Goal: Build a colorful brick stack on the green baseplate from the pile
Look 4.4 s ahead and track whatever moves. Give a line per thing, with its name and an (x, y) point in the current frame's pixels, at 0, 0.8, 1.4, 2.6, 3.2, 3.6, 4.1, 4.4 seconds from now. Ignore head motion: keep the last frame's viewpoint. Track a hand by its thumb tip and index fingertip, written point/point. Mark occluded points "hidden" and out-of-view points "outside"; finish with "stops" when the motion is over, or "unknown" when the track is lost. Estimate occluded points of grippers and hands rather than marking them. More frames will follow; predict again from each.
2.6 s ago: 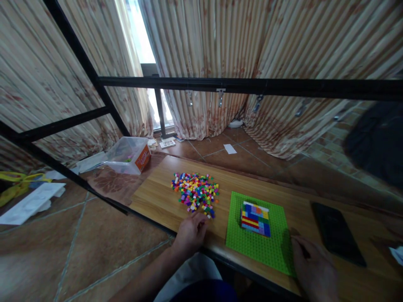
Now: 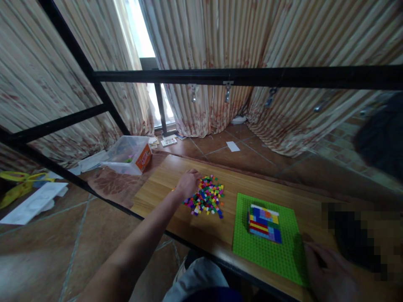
left hand: (198, 182)/(205, 181) (202, 190)/(200, 186) (204, 186)/(206, 187) (202, 188)/(203, 184) (205, 184)/(205, 189) (204, 186)/(203, 190) unknown

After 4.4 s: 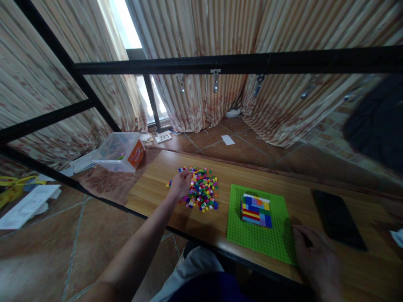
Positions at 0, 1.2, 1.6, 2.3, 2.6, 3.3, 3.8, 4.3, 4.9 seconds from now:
left hand: (193, 175)/(194, 179) (169, 182)/(172, 177) (176, 183)/(178, 183) (175, 176)/(176, 178) (183, 176)/(181, 177) (187, 187)/(182, 185) (189, 188)/(185, 189) (189, 188)/(188, 194) (186, 204)/(186, 206)

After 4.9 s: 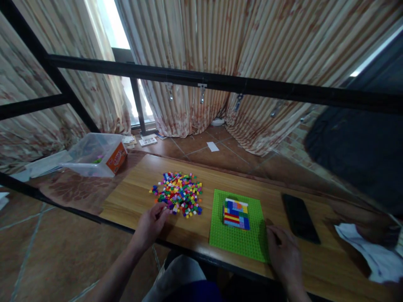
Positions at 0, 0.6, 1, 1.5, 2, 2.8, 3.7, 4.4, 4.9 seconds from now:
small blue brick: hidden hidden hidden hidden hidden (252, 206) (244, 207) stops
left hand: (170, 211)/(170, 213) (166, 211)/(166, 206) (164, 212)/(166, 206) (164, 210)/(165, 195) (164, 208)/(170, 201) (164, 203)/(168, 195) stops
right hand: (269, 231)/(267, 229) (268, 227)/(268, 226) (193, 202)/(190, 199) (185, 198)/(182, 193) (185, 195)/(182, 194) (254, 212)/(254, 209) (247, 211)/(245, 208) (244, 203)/(244, 204) (244, 205)/(245, 207)

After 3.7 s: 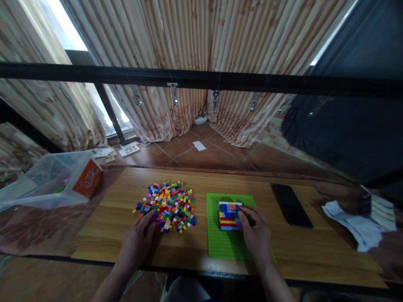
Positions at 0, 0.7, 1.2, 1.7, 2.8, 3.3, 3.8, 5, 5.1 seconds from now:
left hand: (155, 221)/(156, 211) (154, 223)/(156, 212) (154, 225)/(156, 214) (141, 204)/(144, 197) (149, 194)/(152, 195) (147, 193)/(150, 191) (194, 235)/(196, 228) (176, 244)/(178, 239) (177, 242)/(179, 238)
right hand: (241, 213)/(240, 209) (238, 203)/(238, 203) (238, 205)/(239, 206) (246, 205)/(240, 203) (244, 204)/(238, 203) (238, 206)/(236, 202) (240, 220)/(235, 212) (243, 211)/(239, 209) (243, 211)/(239, 209)

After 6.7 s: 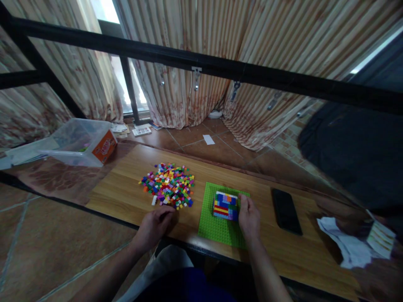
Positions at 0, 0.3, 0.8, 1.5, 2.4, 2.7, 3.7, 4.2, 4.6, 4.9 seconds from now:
long white brick: (154, 200) (154, 200) (154, 200) (155, 199) (200, 225) (220, 210) (227, 201) stops
left hand: (173, 214)/(176, 215) (172, 215)/(176, 215) (170, 217)/(176, 218) (157, 203)/(155, 208) (200, 228)/(196, 230) (207, 221)/(206, 219) (208, 212)/(212, 212) stops
right hand: (244, 197)/(238, 196) (232, 212)/(227, 206) (189, 212)/(187, 207) (168, 213)/(163, 209) (199, 233)/(200, 220) (219, 216)/(221, 205) (231, 204)/(230, 202) (232, 202)/(230, 201) (232, 203)/(232, 199) (233, 198)/(235, 193)

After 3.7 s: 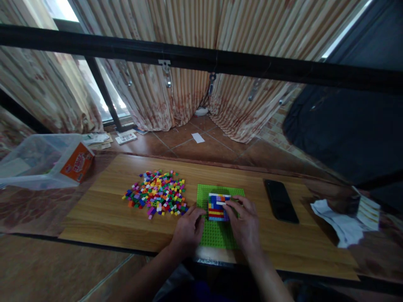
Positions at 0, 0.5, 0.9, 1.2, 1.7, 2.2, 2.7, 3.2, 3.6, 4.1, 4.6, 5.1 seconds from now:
left hand: (202, 219)/(207, 217) (202, 219)/(207, 217) (202, 219)/(207, 217) (203, 219)/(208, 217) (203, 219)/(208, 218) (201, 220)/(206, 219) (198, 248)/(205, 246) (185, 242)/(192, 239) (146, 224)/(152, 220) (151, 215)/(152, 214) (150, 215)/(152, 219) (131, 208)/(135, 203)
right hand: (226, 206)/(224, 203) (226, 204)/(225, 202) (226, 204)/(226, 200) (226, 198)/(229, 193) (220, 198)/(224, 193) (248, 200)/(242, 197) (237, 232)/(237, 225) (228, 240)/(228, 229) (188, 228)/(185, 223) (176, 227)/(171, 223) (177, 232)/(172, 229) (177, 234)/(173, 231)

